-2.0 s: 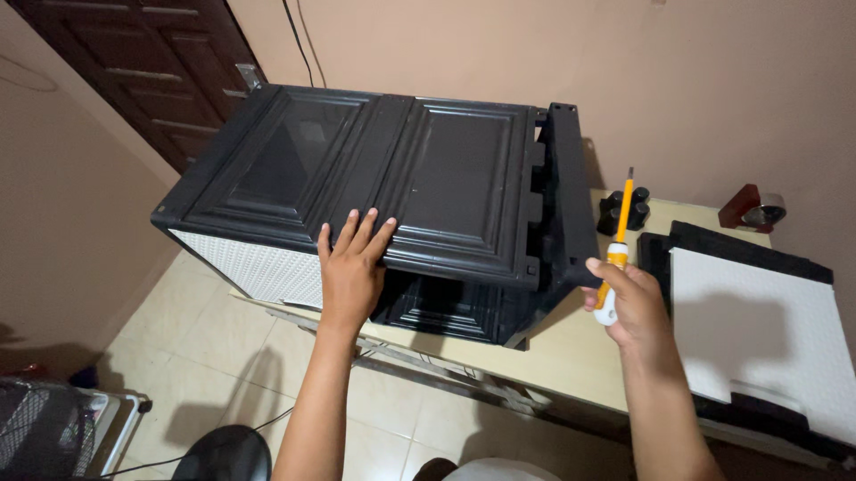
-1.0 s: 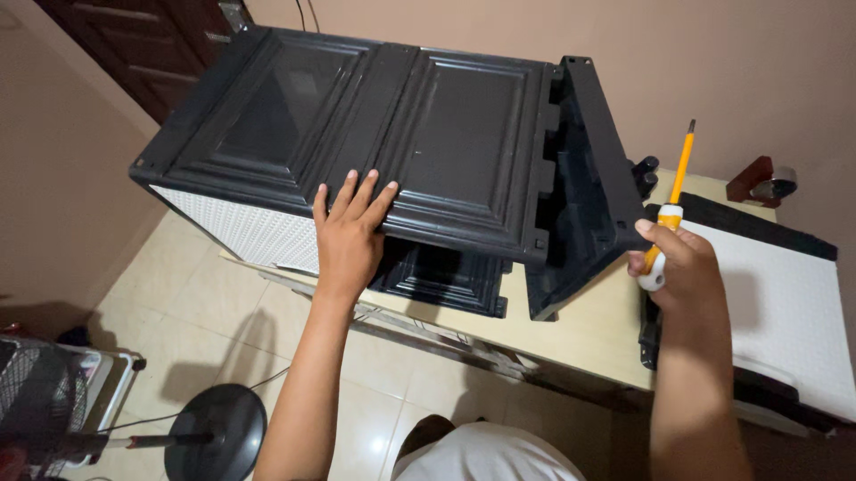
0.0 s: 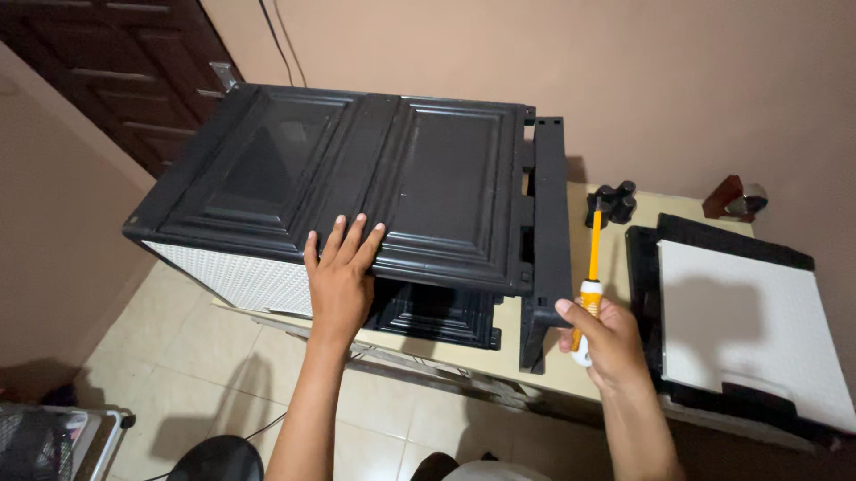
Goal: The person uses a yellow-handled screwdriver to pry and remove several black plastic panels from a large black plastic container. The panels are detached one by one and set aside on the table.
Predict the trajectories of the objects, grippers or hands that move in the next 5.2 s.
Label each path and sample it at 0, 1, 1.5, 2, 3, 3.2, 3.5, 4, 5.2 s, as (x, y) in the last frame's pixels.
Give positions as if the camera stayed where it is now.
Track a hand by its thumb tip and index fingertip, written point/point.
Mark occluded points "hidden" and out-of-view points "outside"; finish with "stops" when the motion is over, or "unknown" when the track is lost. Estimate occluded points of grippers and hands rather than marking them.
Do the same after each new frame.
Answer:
yellow-handled screwdriver: (591, 289) outside outside outside (722, 448) (716, 453) (715, 455) (698, 436) (615, 285)
large black plastic cabinet: (345, 194) (345, 194) (345, 194) (345, 194) (345, 194) (345, 194) (345, 194) (345, 194) (382, 207)
black rimmed tray-like panel: (548, 240) (701, 249) (784, 254) (684, 349) (759, 324) (768, 321) (773, 324) (777, 320) (721, 298)
left hand: (360, 267)/(380, 224) (395, 279)/(378, 216) (494, 336)/(484, 258) (630, 408)/(639, 361) (675, 340)/(674, 317) (678, 339)/(678, 321) (681, 336)/(667, 325) (669, 350)/(647, 339) (313, 254)/(295, 220)
right hand: (564, 305)/(572, 306) outside outside/(853, 462) outside (680, 436)/(697, 433) (678, 442)/(694, 437) (678, 442)/(690, 439) (662, 428)/(669, 425) (587, 290)/(589, 290)

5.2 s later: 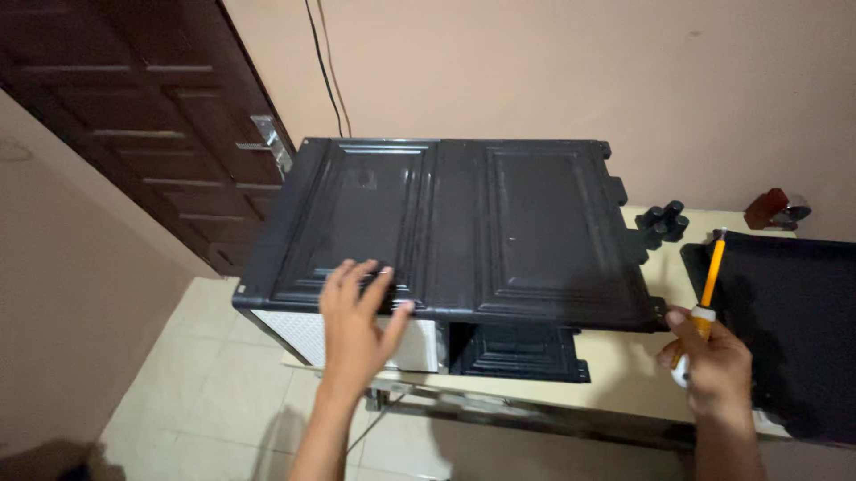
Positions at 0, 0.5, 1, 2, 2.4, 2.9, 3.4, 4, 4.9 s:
yellow-handled screwdriver: (702, 313) (699, 307) (689, 235) (663, 206) (667, 227) (678, 286) (654, 327) (624, 371) (622, 392)
large black plastic cabinet: (452, 247) (455, 242) (459, 231) (460, 231) (455, 221) (453, 248) (450, 243) (442, 258) (442, 261)
flat black plastic panel: hidden hidden hidden hidden hidden hidden (568, 163) (567, 222) (555, 227)
left hand: (407, 305)/(386, 271) (311, 246)/(260, 227) (320, 188)/(283, 194) (309, 150)/(287, 174) (287, 149)/(280, 174) (278, 176)/(275, 196) (265, 219)/(269, 242) (241, 294)/(257, 302) (257, 311)/(249, 306)
right hand: (673, 319)/(671, 319) (671, 309)/(671, 313) (663, 244)/(665, 256) (624, 215)/(645, 231) (625, 224)/(642, 239) (633, 277)/(652, 290) (613, 324)/(639, 331) (594, 367)/(616, 377) (598, 382)/(615, 380)

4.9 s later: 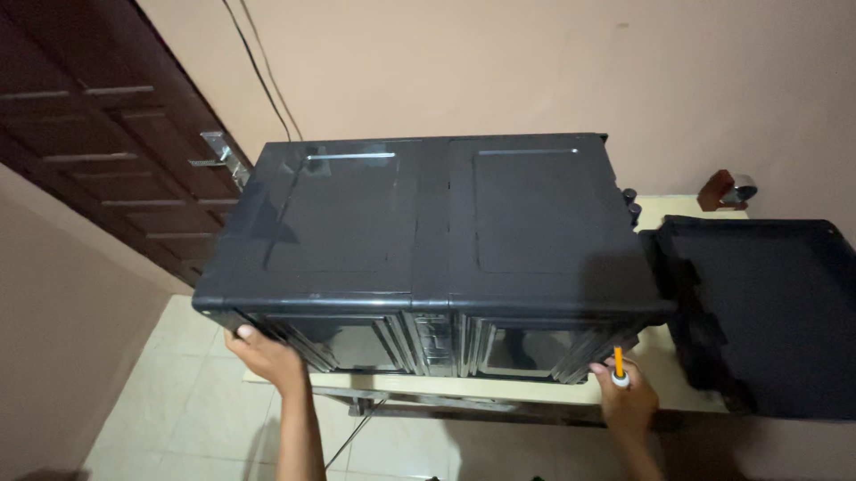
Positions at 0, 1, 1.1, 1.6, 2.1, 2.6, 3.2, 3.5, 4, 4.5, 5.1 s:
yellow-handled screwdriver: (619, 374) (605, 436) (598, 433) (539, 427) (481, 410) (483, 405) (488, 407) (509, 405) (392, 245) (335, 238) (324, 246)
left hand: (243, 329)/(235, 324) (452, 327)/(428, 297) (451, 325)/(429, 296) (432, 319)/(431, 294) (447, 329)/(430, 297) (449, 325)/(432, 295) (448, 325)/(433, 297) (447, 324)/(431, 296) (444, 328)/(433, 293) (438, 327)/(427, 286) (441, 326)/(420, 289)
right hand: (595, 366)/(611, 363) (580, 422)/(581, 425) (574, 419)/(574, 425) (522, 422)/(516, 421) (486, 424)/(479, 395) (490, 412)/(475, 387) (496, 411)/(477, 387) (518, 417)/(499, 377) (407, 245)/(396, 226) (357, 241)/(346, 208) (631, 208)/(673, 178)

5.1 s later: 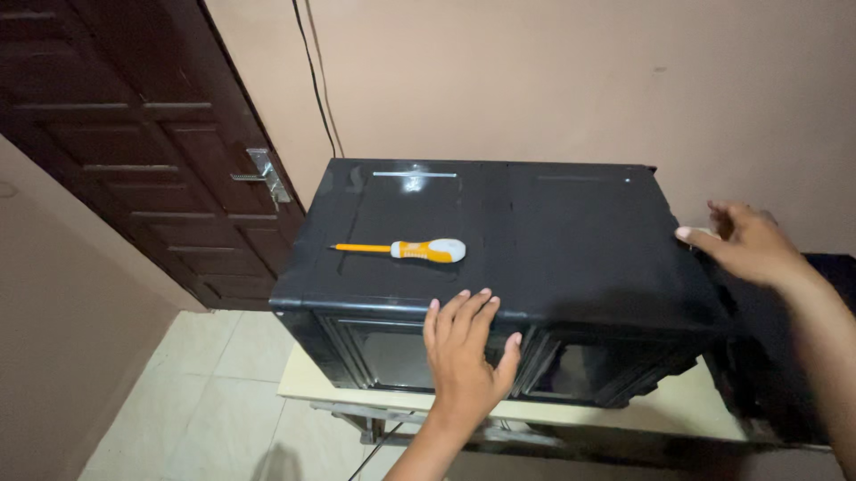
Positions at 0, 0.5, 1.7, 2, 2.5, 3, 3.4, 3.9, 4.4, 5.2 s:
flat black plastic panel: (602, 240) (592, 251) (615, 252) (611, 254) (631, 247) (618, 247) (618, 247) (614, 250) (615, 250) (593, 256)
left hand: (516, 338)/(496, 300) (559, 171)/(545, 155) (529, 168)/(515, 170) (520, 167)/(512, 169) (520, 158)/(511, 163) (514, 159)/(507, 163) (514, 160)/(510, 163) (511, 165)/(507, 166) (521, 169)/(515, 166) (519, 170)/(514, 168)
right hand: (682, 233)/(718, 206) (649, 232)/(634, 246) (659, 245)/(639, 242) (659, 244)/(639, 244) (681, 240)/(656, 240) (678, 233)/(658, 238) (677, 235)/(652, 247) (673, 242)/(644, 245) (673, 240)/(646, 244) (656, 219)/(654, 232)

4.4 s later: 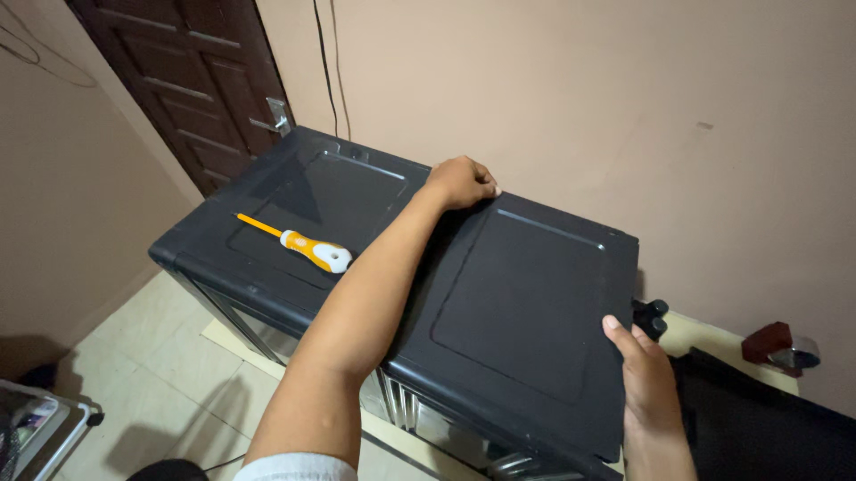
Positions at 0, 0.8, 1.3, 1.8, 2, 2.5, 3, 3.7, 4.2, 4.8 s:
flat black plastic panel: (522, 307) (518, 305) (516, 305) (520, 308) (523, 310) (537, 304) (559, 323) (800, 451) outside outside
left hand: (495, 191)/(493, 187) (495, 191)/(494, 189) (495, 191)/(493, 189) (496, 194)/(493, 191) (495, 193)/(492, 190) (496, 192)/(492, 191) (497, 193)/(494, 192) (500, 191)/(494, 187) (508, 200)/(498, 183) (511, 225)/(501, 172)
right hand: (610, 320)/(591, 314) (617, 292)/(620, 305) (622, 260)/(625, 241) (609, 304)/(608, 296) (610, 327)/(590, 312) (622, 316)/(607, 312) (657, 336)/(638, 326) outside outside outside

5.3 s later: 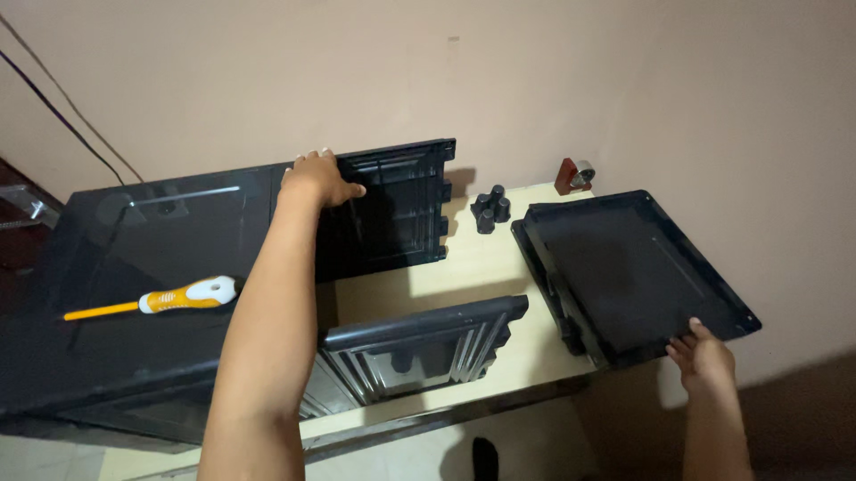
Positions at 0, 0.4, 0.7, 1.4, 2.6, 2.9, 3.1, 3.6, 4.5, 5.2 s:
yellow-handled screwdriver: (150, 303) (150, 303) (150, 303) (150, 303) (163, 299) (150, 314) (133, 327) (349, 410) (521, 284) (402, 395)
flat black plastic panel: (642, 277) (622, 278) stops
left hand: (363, 193)/(326, 158) (359, 144)/(327, 106) (329, 194)/(295, 144) (230, 286)/(196, 258) (225, 302)/(184, 286) (206, 308)/(182, 292) (195, 323)/(177, 316) (390, 448)/(388, 439) (336, 320)/(335, 286) (355, 267)/(354, 268)
right hand: (694, 321)/(694, 334) (649, 343)/(647, 338) (627, 331)/(623, 326) (540, 341)/(533, 333) (548, 356)/(540, 355) (518, 372)/(510, 370) (487, 384)/(479, 383) (391, 458)/(375, 423) (498, 290)/(508, 283) (419, 402)/(403, 399)

